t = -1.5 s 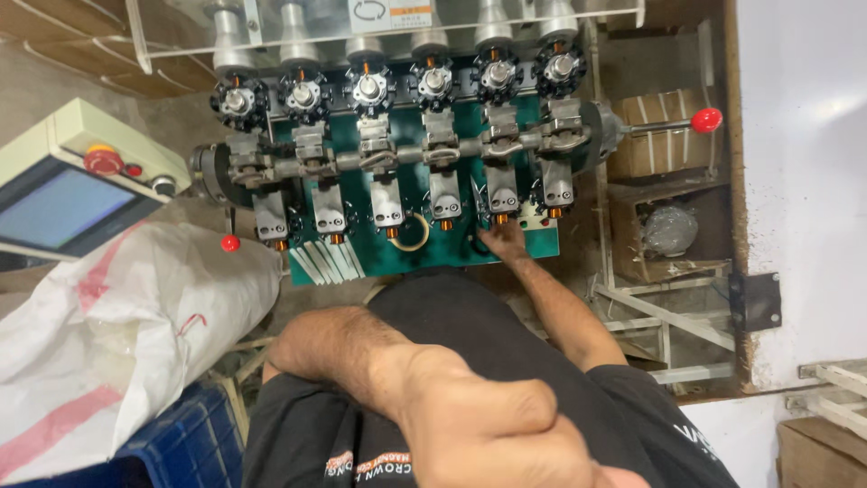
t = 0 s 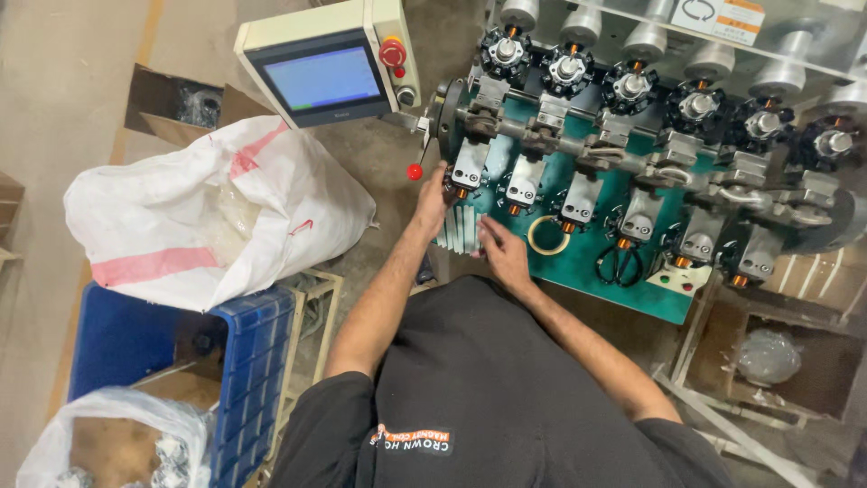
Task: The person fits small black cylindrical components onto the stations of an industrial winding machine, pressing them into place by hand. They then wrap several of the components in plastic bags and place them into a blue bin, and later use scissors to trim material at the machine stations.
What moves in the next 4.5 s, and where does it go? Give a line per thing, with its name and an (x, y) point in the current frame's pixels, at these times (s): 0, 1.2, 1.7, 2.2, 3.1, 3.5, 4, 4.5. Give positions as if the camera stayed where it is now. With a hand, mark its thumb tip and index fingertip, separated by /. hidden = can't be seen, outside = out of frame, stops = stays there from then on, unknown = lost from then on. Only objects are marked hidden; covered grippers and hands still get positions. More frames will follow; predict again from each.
black stator with copper coil: (457, 187) (466, 230) (472, 233) (491, 244) (430, 260) (456, 259) (433, 267) (438, 238)
white tape strip: hidden hidden hidden hidden (486, 240) (486, 240) (486, 238) (466, 238)
left hand: (443, 155)/(461, 163) (476, 234)/(477, 221) (464, 209)/(484, 223) (477, 212)/(494, 222) (438, 255)/(441, 254) (461, 272)/(462, 242) (442, 276)/(437, 249) (454, 248)/(451, 223)
right hand: (488, 232)/(483, 220) (504, 238)/(499, 250) (510, 243)/(503, 233) (513, 230)/(506, 218) (486, 255)/(486, 258) (493, 240)/(495, 251) (480, 249)/(478, 254) (488, 255)/(493, 264)

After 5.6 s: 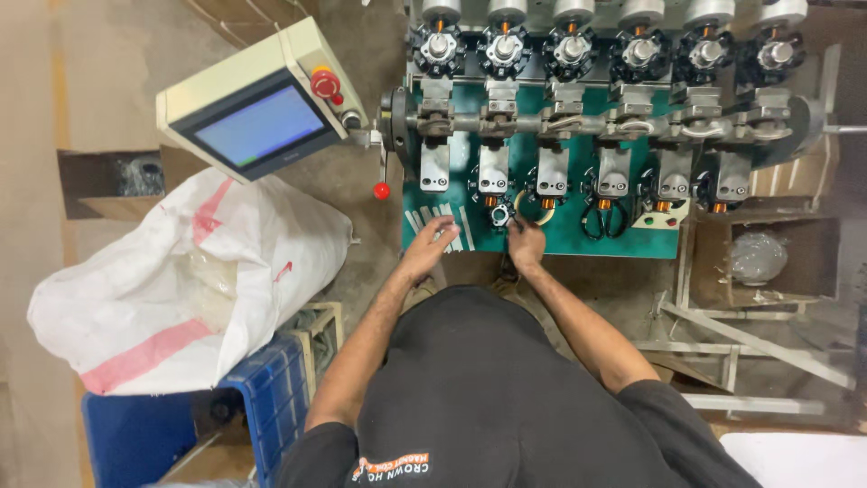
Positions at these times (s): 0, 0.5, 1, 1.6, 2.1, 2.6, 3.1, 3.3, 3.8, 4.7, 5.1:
black stator with copper coil: (490, 192) (486, 201) (464, 223) (484, 246) (474, 231) (435, 240) (432, 263) (440, 257) (474, 238) (498, 219) (500, 214)
white tape strip: (466, 228) (466, 228) (466, 228) (466, 228) (466, 228) (466, 228) (454, 222) (454, 241) (478, 222) hidden hidden
left hand: (455, 227)/(457, 216) (488, 170)/(483, 164) (477, 217)/(468, 202) (464, 207)/(480, 214) (459, 208)/(466, 208) (437, 234)/(436, 231) (444, 274)/(435, 252) (448, 266)/(439, 238) (470, 238)/(477, 213) (508, 215)/(490, 204) (512, 171)/(528, 170)
right hand: (505, 210)/(506, 210) (507, 177)/(482, 195) (498, 217)/(500, 228) (499, 222)/(487, 213) (483, 218)/(476, 209) (472, 245)/(475, 253) (464, 225)/(465, 231) (470, 241)/(476, 248) (495, 215)/(503, 212) (506, 224)/(511, 222) (564, 189)/(530, 203)

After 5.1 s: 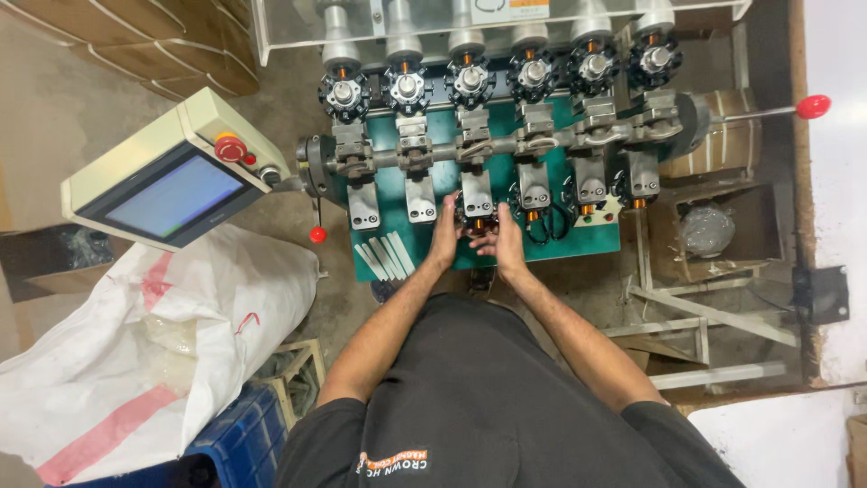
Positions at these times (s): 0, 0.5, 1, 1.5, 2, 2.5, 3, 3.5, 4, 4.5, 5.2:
black stator with copper coil: (477, 221) (463, 241) (424, 249) (421, 250) (408, 249) (361, 303) (366, 293) (364, 316) (383, 300) (411, 289) (451, 225)
white tape strip: (401, 251) (401, 251) (401, 251) (401, 251) (401, 251) (401, 251) (401, 251) (397, 249) (405, 279) (428, 273) hidden
left hand: (451, 190)/(469, 185) (470, 241)/(461, 221) (432, 240)/(427, 230) (396, 223)/(419, 220) (418, 239)/(414, 229) (379, 295)/(379, 290) (390, 290)/(377, 274) (388, 317)/(369, 289) (407, 286)/(403, 263) (424, 287)/(408, 239) (467, 220)/(464, 193)
right hand: (504, 199)/(475, 216) (469, 207)/(460, 225) (462, 248)/(459, 245) (436, 227)/(433, 220) (446, 256)/(453, 259) (413, 260)/(414, 264) (415, 268)/(418, 271) (407, 250)/(409, 256) (434, 271)/(444, 275) (447, 281)/(437, 255) (454, 231)/(454, 236)

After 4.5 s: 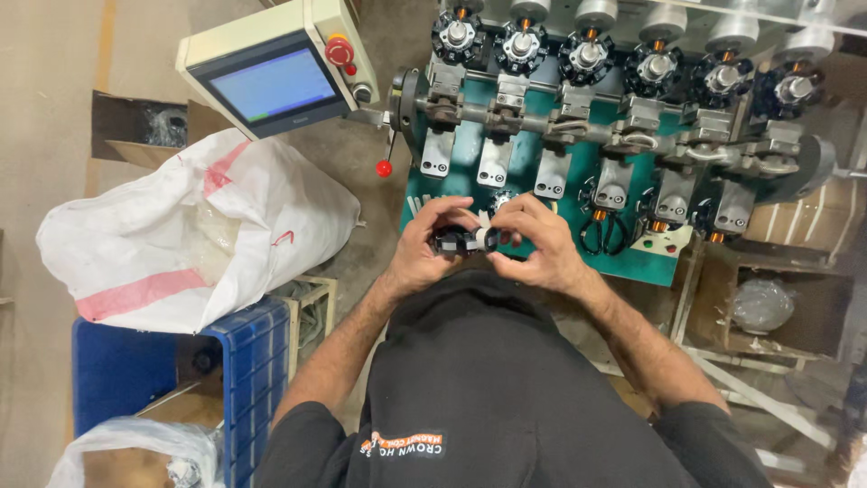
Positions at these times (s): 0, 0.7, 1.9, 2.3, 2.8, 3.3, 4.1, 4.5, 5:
black stator with copper coil: (504, 202) (506, 217) outside outside hidden hidden hidden hidden hidden
black stator with copper coil: (465, 240) (508, 208) outside outside hidden hidden hidden hidden hidden
black stator with copper coil: (601, 206) (601, 206) (540, 185) (591, 210) (584, 225) (546, 239) (530, 242) (499, 232) (490, 223)
left hand: (467, 254)/(468, 202) (523, 210)/(530, 184) (499, 132)/(521, 140) (537, 153)/(556, 152) (568, 197)/(569, 184) (531, 244)/(528, 227) (496, 234)/(516, 209) (495, 221)/(494, 206) (455, 191)/(483, 195)
right hand: (492, 254)/(492, 225) (506, 219)/(504, 224) outside (594, 302)/(585, 305) (586, 196)/(548, 211) (551, 223)/(549, 217) (529, 211)/(509, 221) (516, 228)/(512, 222) (501, 201)/(501, 193)

